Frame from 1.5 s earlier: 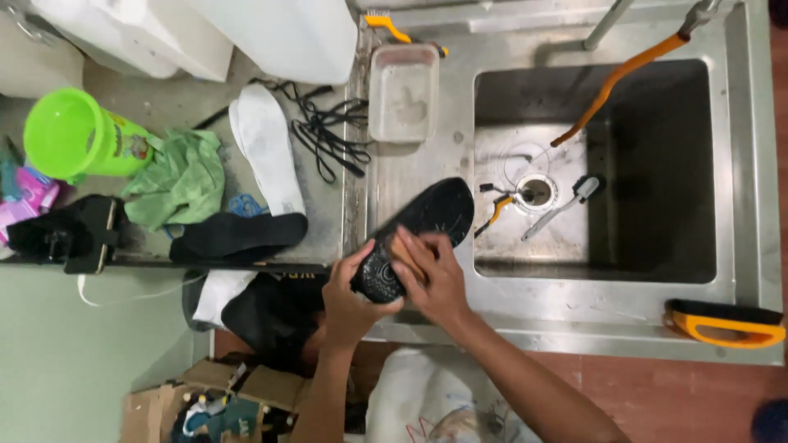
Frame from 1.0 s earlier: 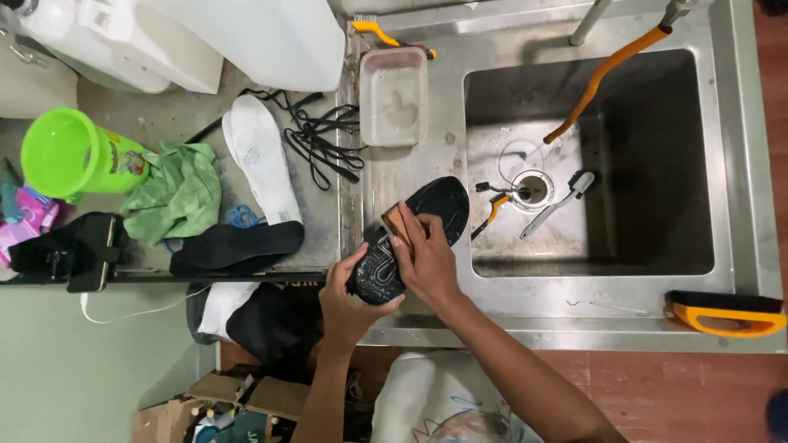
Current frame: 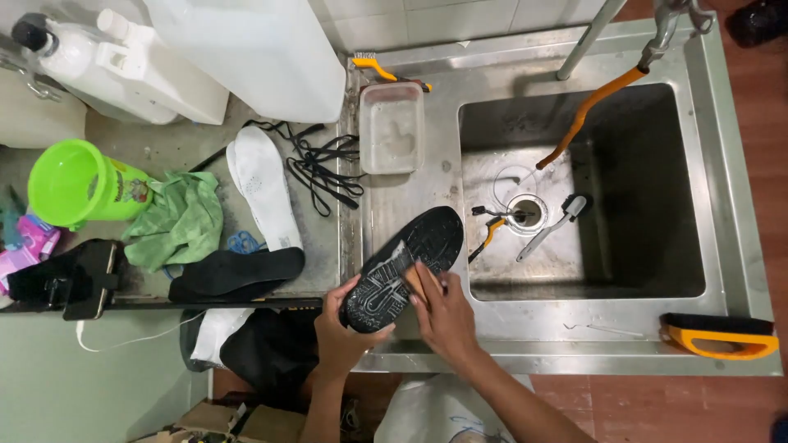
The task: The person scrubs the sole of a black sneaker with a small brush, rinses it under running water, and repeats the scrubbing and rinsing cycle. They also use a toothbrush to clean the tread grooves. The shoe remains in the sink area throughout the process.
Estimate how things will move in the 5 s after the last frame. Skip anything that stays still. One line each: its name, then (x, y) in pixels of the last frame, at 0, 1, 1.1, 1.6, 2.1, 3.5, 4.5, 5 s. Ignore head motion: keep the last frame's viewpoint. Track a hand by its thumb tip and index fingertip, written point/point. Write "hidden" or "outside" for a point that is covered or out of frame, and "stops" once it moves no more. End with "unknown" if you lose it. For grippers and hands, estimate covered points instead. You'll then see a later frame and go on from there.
black sneaker: (404, 267) (397, 268) (399, 273) (399, 272) (395, 274) (394, 282) stops
small wooden scrub brush: (419, 281) (433, 262) (431, 276) (432, 288) (461, 247) (440, 243) (415, 264) (426, 256)
left hand: (391, 324)/(356, 281) (384, 326)/(352, 283) (385, 327)/(353, 283) (386, 332)/(353, 287) (382, 333)/(350, 287) (380, 342)/(348, 298) (382, 345)/(346, 306) (384, 341)/(349, 298)
right hand: (415, 295)/(421, 260) (432, 276)/(436, 243) (431, 288)/(431, 255) (431, 292)/(435, 260) (453, 262)/(459, 232) (434, 259)/(438, 227) (417, 261)/(422, 228) (428, 258)/(431, 226)

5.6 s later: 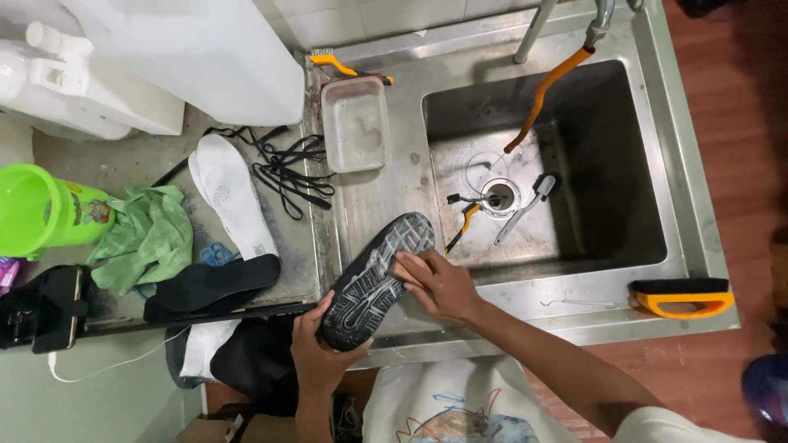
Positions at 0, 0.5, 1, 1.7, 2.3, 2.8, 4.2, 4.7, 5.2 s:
black sneaker: (376, 281) (376, 275) (385, 274) (386, 276) (386, 265) (387, 265) (378, 282) stops
small wooden scrub brush: (409, 267) (423, 248) (401, 290) (402, 313) (380, 259) (403, 265) (399, 239) (424, 249) (431, 263)
left hand: (367, 337)/(328, 298) (369, 333)/(333, 298) (387, 335)/(342, 304) (382, 334)/(342, 299) (385, 326)/(344, 290) (389, 321)/(344, 286) (380, 337)/(333, 306) stops
right hand: (411, 266)/(408, 233) (426, 254)/(423, 223) (403, 292)/(399, 258) (398, 323)/(392, 291) (378, 282)/(377, 248) (398, 278)/(394, 242) (404, 238)/(399, 209) (426, 254)/(415, 223) (431, 271)/(425, 239)

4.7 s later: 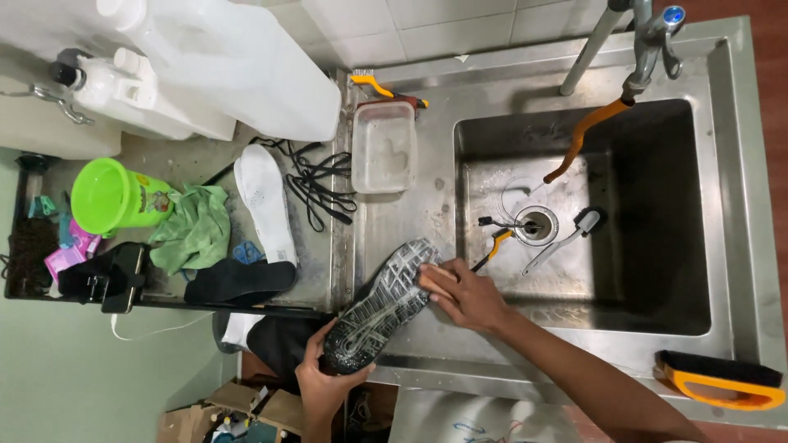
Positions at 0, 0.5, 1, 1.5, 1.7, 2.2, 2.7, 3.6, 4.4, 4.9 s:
black sneaker: (380, 305) (383, 304) (384, 302) (385, 303) (377, 314) (369, 319) (370, 320) (364, 315) (362, 312) (368, 310)
small wooden scrub brush: (433, 279) (438, 295) (429, 301) (431, 288) (440, 271) (433, 260) (440, 281) (407, 277) (405, 253) (376, 327)
left hand: (370, 361)/(332, 320) (371, 359)/(334, 320) (375, 356)/(335, 320) (376, 361)/(338, 320) (367, 372)/(330, 330) (354, 376)/(321, 330) (356, 376)/(321, 330) (356, 370)/(321, 325) stops
right hand: (434, 285)/(429, 252) (437, 302)/(435, 271) (427, 311)/(432, 280) (429, 302)/(429, 270) (433, 290)/(434, 261) (427, 270)/(434, 241) (433, 293)/(441, 262) (399, 297)/(401, 267) (396, 270)/(403, 242) (381, 334)/(383, 303)

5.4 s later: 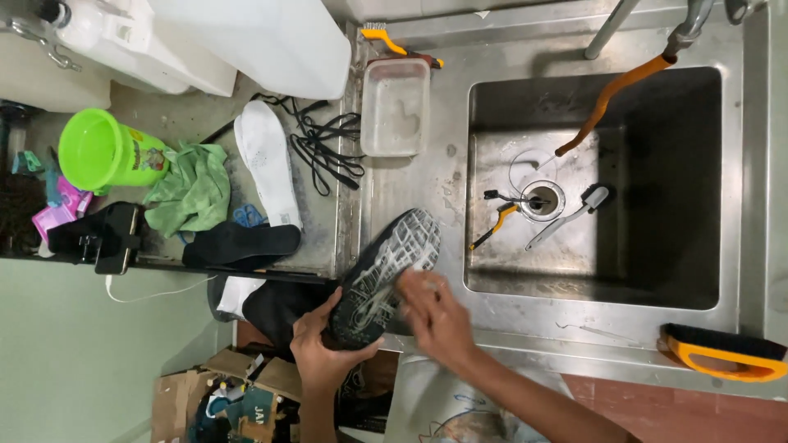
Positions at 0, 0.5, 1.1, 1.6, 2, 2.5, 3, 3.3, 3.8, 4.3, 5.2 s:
black sneaker: (384, 277) (386, 275) (386, 270) (385, 269) (383, 268) (383, 262) (380, 265) (381, 264) (375, 261) (370, 284) (531, 214)
small wooden scrub brush: (411, 288) (393, 300) (388, 286) (388, 282) (398, 297) (395, 254) (401, 225) (451, 217) (409, 263) (505, 195) (501, 261)
orange faucet hose: (606, 95) (606, 95) (606, 95) (606, 95) (606, 95) (606, 95) (606, 95) (606, 95) (606, 95) (606, 95) (579, 117)
left hand: (377, 333)/(337, 291) (384, 337)/(345, 295) (381, 330)/(345, 284) (385, 325)/(346, 279) (383, 321)/(343, 275) (385, 320)/(347, 273) (382, 319)/(341, 273) (377, 321)/(337, 275) (368, 317)/(331, 272) (359, 321)/(333, 297) (525, 258)/(503, 216)
right hand: (407, 299)/(409, 268) (386, 321)/(377, 294) (383, 303)/(382, 270) (384, 295)/(381, 261) (391, 306)/(387, 269) (391, 278)/(391, 241) (397, 247)/(398, 211) (439, 237)/(443, 208) (405, 278)/(411, 243) (497, 199)/(517, 190) (562, 150)/(588, 130)

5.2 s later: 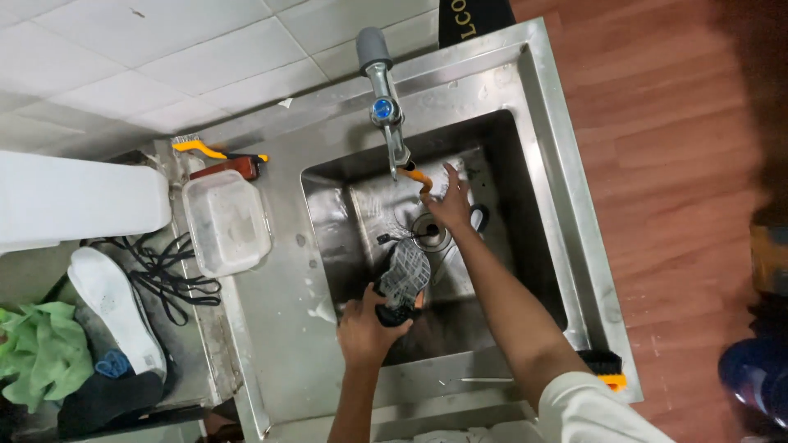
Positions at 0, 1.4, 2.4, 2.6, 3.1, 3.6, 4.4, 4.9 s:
black sneaker: (403, 281) (401, 294) (400, 294) (400, 293) (398, 294) stops
orange faucet hose: (419, 177) (430, 203) (433, 211) (435, 214) (433, 216) (431, 220) (432, 225) (434, 226)
left hand: (408, 325)/(375, 293) (406, 327)/(373, 296) (404, 333)/(375, 299) (406, 332)/(376, 299) (406, 331)/(377, 298) (406, 330)/(382, 300) (404, 329)/(385, 305) (404, 331)/(384, 310)
right hand: (424, 200)/(443, 173) (440, 250)/(439, 244) (435, 263)/(435, 257) (435, 267)/(432, 261) (426, 275)/(424, 266) (418, 281)/(421, 273) (409, 285)/(411, 276) (411, 286)/(413, 277)

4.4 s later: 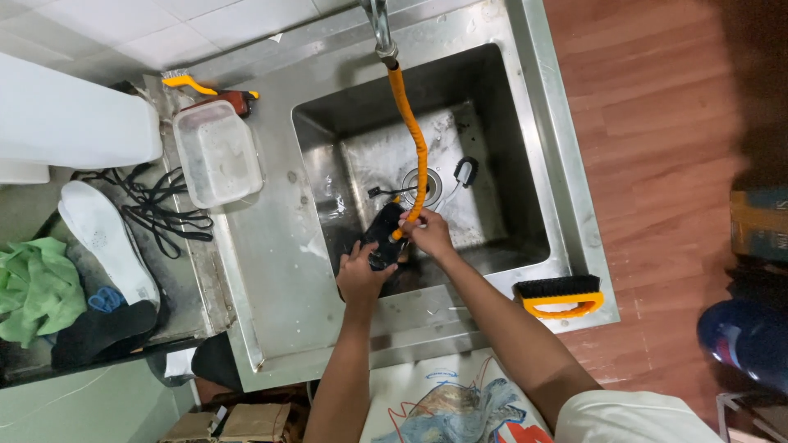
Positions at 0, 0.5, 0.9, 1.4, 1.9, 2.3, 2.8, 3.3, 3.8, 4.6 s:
black sneaker: (384, 236) (384, 236) (383, 235) (343, 264) (260, 307) (266, 302) (260, 303) (259, 308) (279, 299) (260, 299)
orange faucet hose: (420, 145) (421, 144) (416, 139) (427, 139) (397, 137) (396, 99) stops
thin white stick: (466, 309) (466, 309) (466, 309) (466, 309) (466, 309) (466, 309) (466, 309) (448, 307) (432, 306) (435, 223)
left hand: (394, 267)/(375, 244) (393, 268)/(374, 248) (394, 265)/(373, 250) (342, 341)/(303, 334) (269, 372)/(241, 375) (279, 365)/(249, 360) (270, 374)/(230, 317) (268, 379)/(238, 325) (293, 370)/(253, 324) (264, 368)/(207, 341)
right hand: (399, 223)/(401, 216) (400, 223)/(403, 216) (415, 208)/(416, 201) (459, 188)/(460, 192) (427, 219)/(427, 223) (427, 228)/(421, 213) (472, 309)/(473, 296) (473, 305)/(469, 298) (456, 314)/(441, 297) (447, 229)/(445, 221)

